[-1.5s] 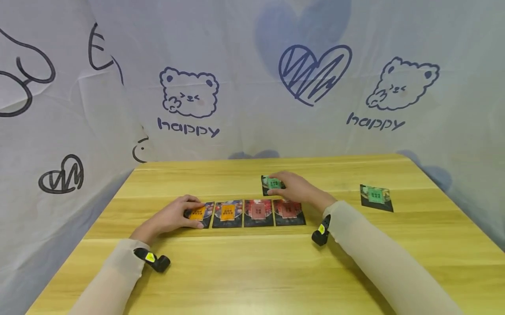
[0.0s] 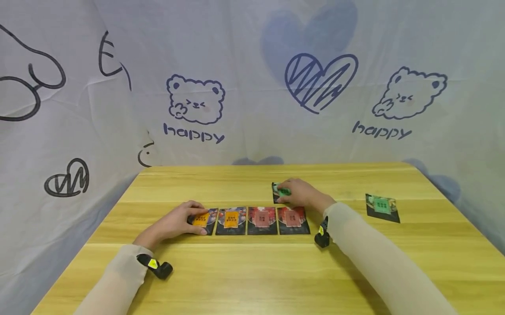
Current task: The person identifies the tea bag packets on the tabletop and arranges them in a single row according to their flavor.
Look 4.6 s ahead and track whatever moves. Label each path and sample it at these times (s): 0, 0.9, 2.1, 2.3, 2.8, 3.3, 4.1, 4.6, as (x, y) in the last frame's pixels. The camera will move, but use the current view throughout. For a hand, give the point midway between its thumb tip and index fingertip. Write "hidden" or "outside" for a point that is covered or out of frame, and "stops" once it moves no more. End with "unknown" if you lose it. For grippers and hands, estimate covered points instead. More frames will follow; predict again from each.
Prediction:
green tea bag packet: (285, 192) (306, 194) (323, 202) (326, 205) (327, 212) (326, 215) stops
right hand: (273, 192) (293, 192) (309, 201) (311, 203) (311, 209) (311, 212) stops

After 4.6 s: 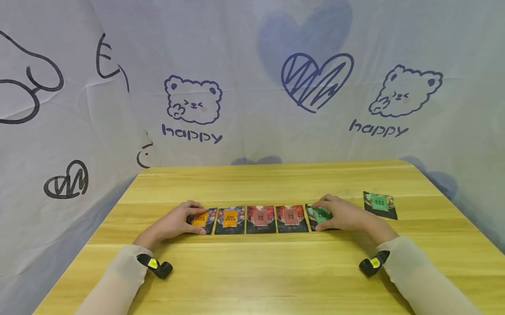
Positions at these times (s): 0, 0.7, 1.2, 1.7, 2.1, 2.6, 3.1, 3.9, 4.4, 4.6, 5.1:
right hand: (307, 214) (306, 214) (307, 213) (314, 208) (330, 203) (345, 198) (356, 196) (363, 198) (362, 200) (361, 201) (355, 205)

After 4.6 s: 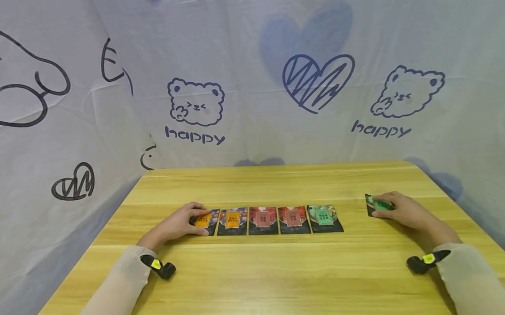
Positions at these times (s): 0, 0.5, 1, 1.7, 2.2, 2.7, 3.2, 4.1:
green tea bag packet: (382, 207) (376, 210) (369, 213) (359, 217) hidden hidden hidden (355, 217)
right hand: (364, 202) (357, 205) (350, 209) (342, 213) unknown

